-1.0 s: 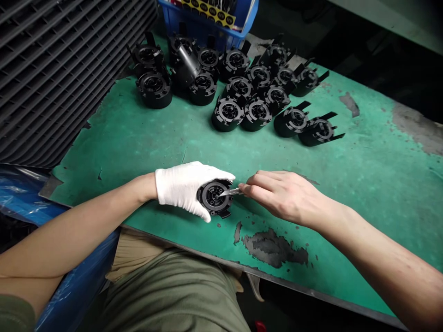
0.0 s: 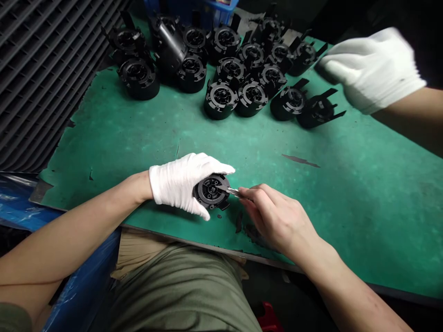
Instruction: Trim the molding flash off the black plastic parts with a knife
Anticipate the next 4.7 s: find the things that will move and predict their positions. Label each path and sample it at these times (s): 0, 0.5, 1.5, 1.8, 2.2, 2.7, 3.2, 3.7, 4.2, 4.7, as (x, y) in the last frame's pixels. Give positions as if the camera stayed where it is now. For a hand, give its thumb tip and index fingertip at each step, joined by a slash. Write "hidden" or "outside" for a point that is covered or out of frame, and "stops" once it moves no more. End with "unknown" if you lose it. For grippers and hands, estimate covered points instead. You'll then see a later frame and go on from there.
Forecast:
slim metal trimming knife: (237, 193) (236, 180) (236, 182) (237, 185) (237, 188) (236, 193) (236, 196) (233, 202) (243, 194) (241, 193)
left hand: (208, 220)/(232, 172) (208, 218)/(231, 167) (209, 218)/(229, 170) (209, 218)/(229, 170) (209, 218)/(230, 171) (209, 218)/(230, 171) (209, 217)/(229, 171) (210, 215)/(229, 171) (217, 223)/(227, 174) (216, 221)/(228, 176)
right hand: (246, 201)/(243, 195) (245, 182)/(241, 179) (251, 181)/(238, 180) (256, 185)/(243, 182) (256, 194)/(244, 188) (252, 204)/(243, 194) (251, 208)/(241, 197) (246, 213)/(238, 203) (253, 204)/(249, 195) (252, 199)/(244, 192)

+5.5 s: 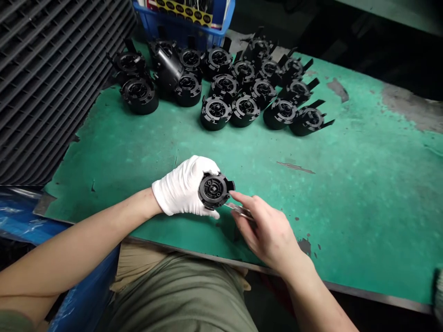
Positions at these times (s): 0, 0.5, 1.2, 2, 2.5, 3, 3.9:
round black plastic part: (215, 190) (215, 191) (214, 194) (213, 194) (213, 195) (219, 195) (217, 204)
slim metal trimming knife: (242, 211) (242, 208) (233, 197) (233, 197) (232, 199) (242, 198) (239, 201)
left hand: (223, 221)/(216, 179) (224, 223)/(218, 179) (221, 226)/(225, 178) (223, 224)/(225, 179) (227, 225)/(223, 184) (226, 232)/(225, 173) (215, 236)/(233, 179)
right hand: (238, 213)/(231, 194) (239, 214)/(234, 201) (247, 205)/(238, 190) (259, 213)/(240, 193) (258, 218)/(240, 196) (257, 209)/(247, 194) (251, 204)/(244, 197)

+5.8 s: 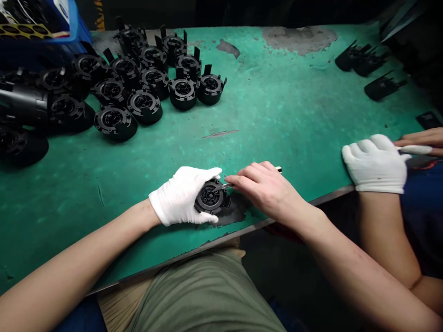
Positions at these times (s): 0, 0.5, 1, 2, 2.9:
round black plastic part: (211, 196) (212, 197) (212, 196) (203, 188) (203, 188)
slim metal trimming knife: (231, 184) (231, 186) (231, 191) (221, 183) (220, 186)
left hand: (218, 220)/(223, 170) (219, 220)/(223, 173) (218, 219)/(222, 176) (217, 208)/(199, 167) (217, 209)/(200, 170)
right hand: (239, 185)/(230, 180) (239, 185)/(232, 183) (242, 190)/(233, 186) (226, 189)/(225, 184) (236, 191)/(226, 185)

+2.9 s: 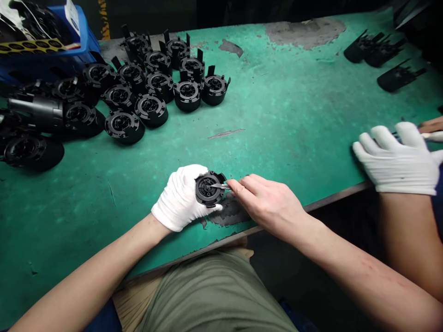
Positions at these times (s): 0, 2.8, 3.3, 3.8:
round black plastic part: (209, 188) (182, 183) stops
slim metal trimming knife: (226, 186) (237, 175) (234, 175) (250, 175)
right hand: (242, 191)/(232, 185) (241, 179)/(239, 174) (239, 179)/(237, 175) (246, 182)/(242, 177)

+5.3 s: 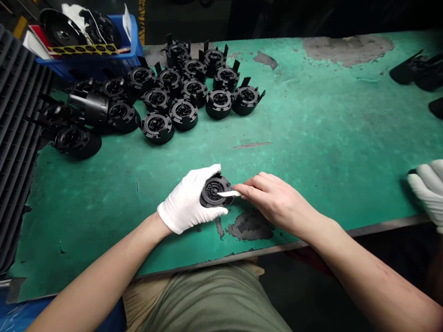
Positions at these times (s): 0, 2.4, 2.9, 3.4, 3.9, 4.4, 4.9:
round black plastic part: (216, 192) (235, 193) (225, 195) (223, 199) stops
slim metal trimming knife: (234, 194) (252, 181) (275, 186) (245, 197) (243, 198) (242, 199) (242, 203)
right hand: (249, 193)/(235, 189) (258, 188)/(252, 180) (270, 188)/(269, 189) (254, 204)/(246, 196) (255, 204)/(247, 194) (263, 208)/(249, 196) (269, 215)/(248, 202)

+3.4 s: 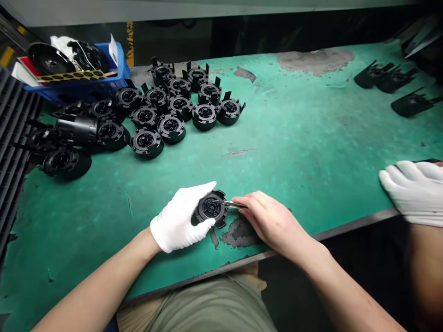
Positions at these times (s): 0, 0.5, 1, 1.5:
left hand: (211, 220)/(212, 185) (216, 223)/(214, 187) (226, 232)/(219, 195) (226, 229)/(220, 197)
right hand: (242, 211)/(234, 203) (243, 210)/(235, 201) (251, 213)/(236, 203) (257, 220)/(236, 209)

